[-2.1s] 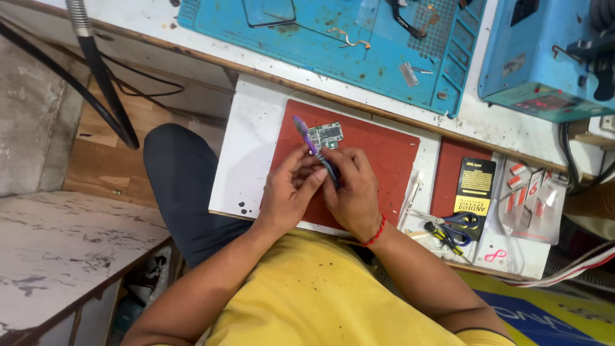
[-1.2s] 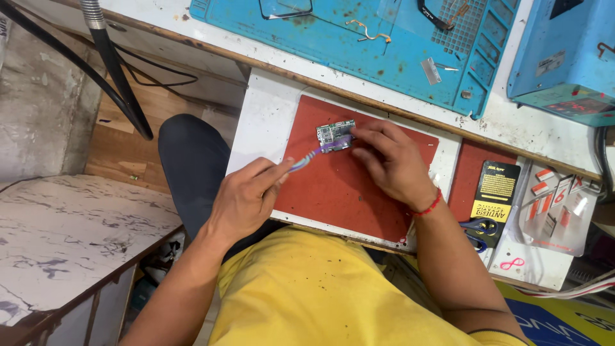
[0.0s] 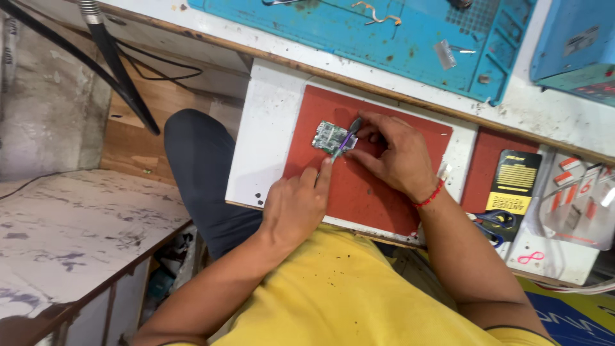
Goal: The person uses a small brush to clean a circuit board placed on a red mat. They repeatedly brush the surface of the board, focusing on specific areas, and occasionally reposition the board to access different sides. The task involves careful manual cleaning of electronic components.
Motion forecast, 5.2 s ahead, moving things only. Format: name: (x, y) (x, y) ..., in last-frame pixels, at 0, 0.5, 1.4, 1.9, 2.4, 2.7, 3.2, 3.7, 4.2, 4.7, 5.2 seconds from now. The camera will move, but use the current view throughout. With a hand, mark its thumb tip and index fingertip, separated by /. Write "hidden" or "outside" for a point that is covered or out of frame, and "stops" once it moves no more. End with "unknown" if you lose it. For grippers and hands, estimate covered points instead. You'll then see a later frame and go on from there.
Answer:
purple toothbrush: (335, 156) (328, 168) (293, 149) (312, 146) (313, 156) (291, 148) (313, 166) (310, 158) (313, 158) (386, 142) (342, 128)
small green circuit board: (333, 138) (333, 137) (333, 130) (333, 128) (331, 126) (332, 126) (329, 127) (332, 122) (328, 125) (318, 128) (323, 119)
left hand: (311, 190)/(322, 160) (308, 202)/(316, 174) (287, 175)/(292, 162) (297, 172)/(303, 149) (291, 175)/(300, 156) (274, 174)/(282, 155) (286, 192)/(298, 166) (285, 181)/(296, 159) (296, 177)/(304, 158) (339, 187)/(333, 166) (324, 141)/(309, 80)
right hand: (351, 155)/(360, 111) (353, 152)/(354, 122) (349, 146)/(353, 124) (349, 143)/(355, 124) (344, 140)/(349, 121) (346, 141)/(351, 120) (344, 142)/(347, 120) (347, 138)/(351, 117) (344, 140)/(347, 119) (386, 152)/(374, 152) (369, 156)/(347, 127)

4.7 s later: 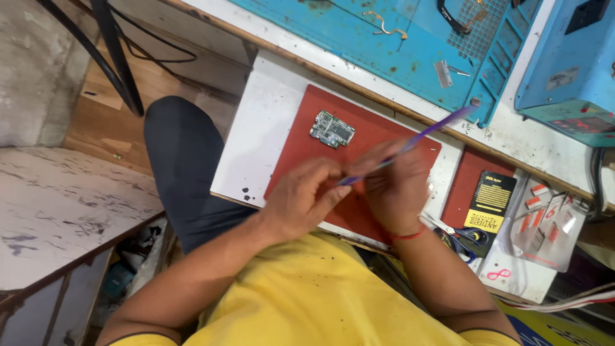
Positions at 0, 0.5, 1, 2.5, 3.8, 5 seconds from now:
purple toothbrush: (399, 152) (353, 133) (346, 138) (357, 130) (360, 135) (364, 125)
small green circuit board: (332, 130) (337, 122) (336, 125) (343, 124) (340, 125) (337, 129)
left hand: (346, 190)/(341, 170) (333, 144)/(330, 81) (329, 147)/(326, 83) (338, 147)/(335, 104) (334, 147)/(331, 101) (334, 152)/(332, 105)
right hand: (398, 162)/(387, 160) (376, 164)/(358, 132) (373, 167)/(356, 131) (379, 162)/(363, 127) (379, 175)/(363, 138) (377, 165)/(363, 131)

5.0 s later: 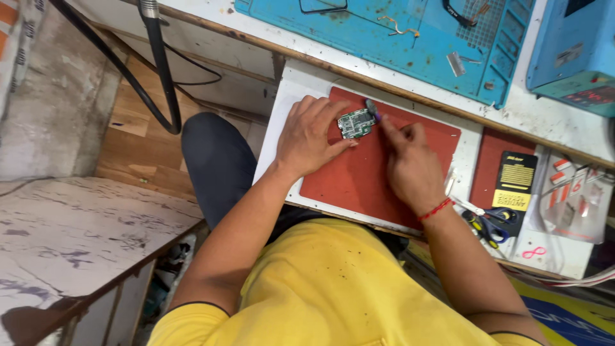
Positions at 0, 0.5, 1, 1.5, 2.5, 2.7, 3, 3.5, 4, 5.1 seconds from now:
purple toothbrush: (379, 117) (378, 130) (363, 129) (354, 134) (363, 134) (374, 125) (355, 136) (361, 128) (358, 137) (358, 135)
right hand: (395, 153)/(378, 123) (396, 158)/(384, 127) (388, 157)/(372, 128) (383, 155)/(366, 127) (390, 158)/(375, 126) (394, 158)/(380, 128) (388, 161)/(367, 131) (386, 157)/(363, 131) (384, 159)/(368, 131) (390, 159)/(368, 127)

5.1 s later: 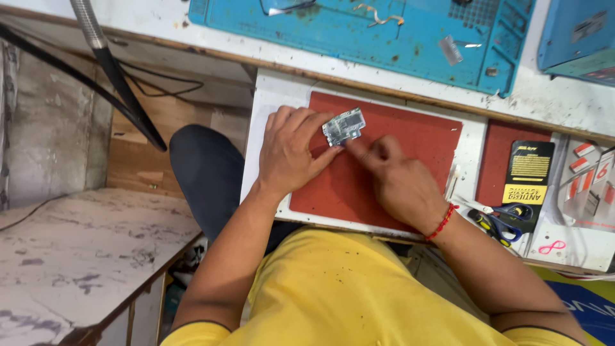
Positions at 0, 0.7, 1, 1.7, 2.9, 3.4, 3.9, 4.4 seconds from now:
purple toothbrush: (346, 143) (362, 121) (345, 146) (344, 137) (346, 142) (348, 143) (340, 142) (345, 131)
right hand: (383, 166)/(356, 135) (386, 163)/(362, 127) (379, 167)/(354, 138) (378, 162)/(352, 133) (376, 171)/(358, 138) (376, 167)/(359, 138) (374, 163)/(352, 135) (371, 160)/(345, 132)

